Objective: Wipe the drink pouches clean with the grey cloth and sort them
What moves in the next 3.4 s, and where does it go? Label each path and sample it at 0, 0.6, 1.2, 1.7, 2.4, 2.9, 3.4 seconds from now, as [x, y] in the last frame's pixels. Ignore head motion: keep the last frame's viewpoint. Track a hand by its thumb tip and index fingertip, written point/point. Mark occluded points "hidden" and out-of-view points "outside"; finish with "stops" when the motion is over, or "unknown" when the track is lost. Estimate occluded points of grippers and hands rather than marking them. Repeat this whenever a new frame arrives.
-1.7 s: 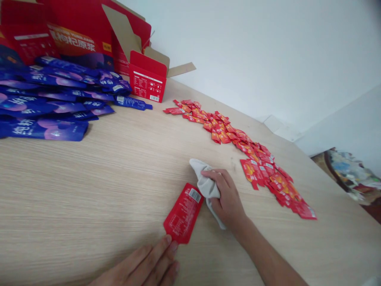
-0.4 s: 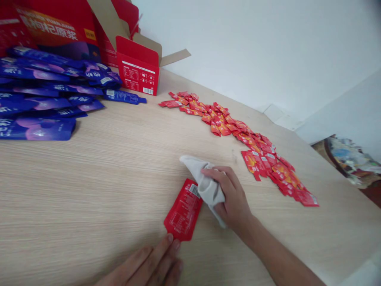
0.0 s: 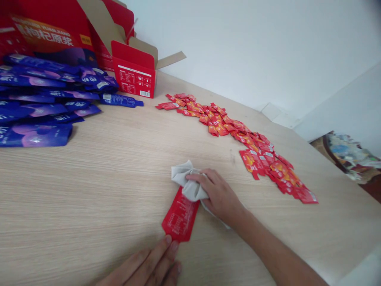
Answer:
grey cloth: [190, 182] [224, 226] [228, 202] [235, 214] [222, 199] [220, 202] [232, 186]
red drink pouch: hidden hidden hidden hidden [212, 130] [207, 131] [175, 171]
red drink pouch: hidden hidden hidden [227, 129] [224, 132] [222, 134] [222, 140]
right hand: [204, 192]/[188, 179] [248, 260]/[245, 238] [225, 229]/[228, 202] [237, 231]/[236, 210] [226, 216]/[218, 199] [226, 215]/[222, 191] [238, 200]/[240, 175]

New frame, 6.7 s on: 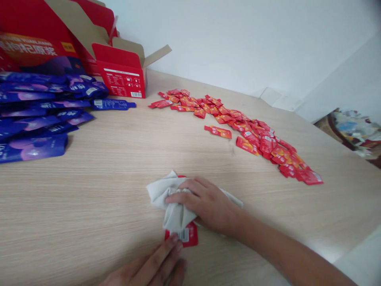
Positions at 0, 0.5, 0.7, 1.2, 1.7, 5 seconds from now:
grey cloth: [173, 203] [154, 241] [173, 194] [215, 157] [219, 161] [158, 210]
red drink pouch: hidden hidden hidden [204, 230] [219, 228] hidden
right hand: [183, 205]/[167, 201] [175, 240]/[157, 237] [189, 197]/[172, 191] [223, 162]/[217, 144] [225, 163]/[218, 148] [169, 216]/[155, 211]

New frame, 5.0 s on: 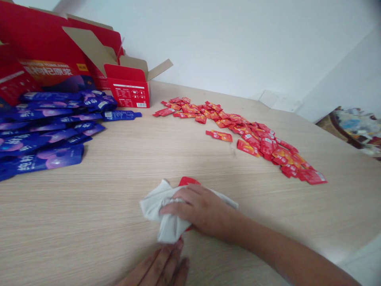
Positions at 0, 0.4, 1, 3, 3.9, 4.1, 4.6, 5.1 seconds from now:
grey cloth: [167, 211] [214, 161] [220, 160] [212, 195] [220, 197] [210, 199] [201, 188] [195, 181]
red drink pouch: hidden [183, 201] [187, 185] [227, 159] [281, 152] stops
right hand: [177, 216]/[164, 211] [223, 168]/[212, 149] [230, 171]/[221, 151] [230, 230]/[226, 223] [226, 211]/[223, 194] [217, 212]/[215, 195] unknown

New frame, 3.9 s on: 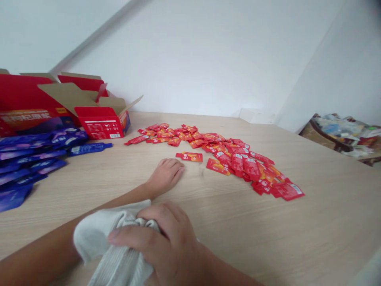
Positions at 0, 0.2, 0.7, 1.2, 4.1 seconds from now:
grey cloth: [113, 242] [108, 245] [117, 229] [124, 219] [113, 275]
left hand: [185, 174]/[185, 168] [179, 158]/[177, 151] [180, 147]/[176, 142] [178, 144]/[174, 140] unknown

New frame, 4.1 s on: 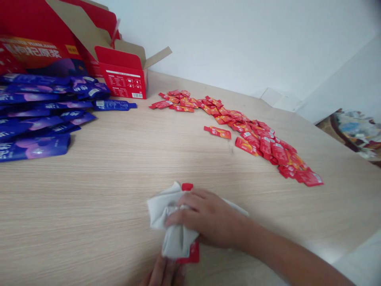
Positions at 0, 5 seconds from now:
grey cloth: [173, 220] [238, 187]
right hand: [181, 229]/[169, 224] [244, 199]/[248, 182]

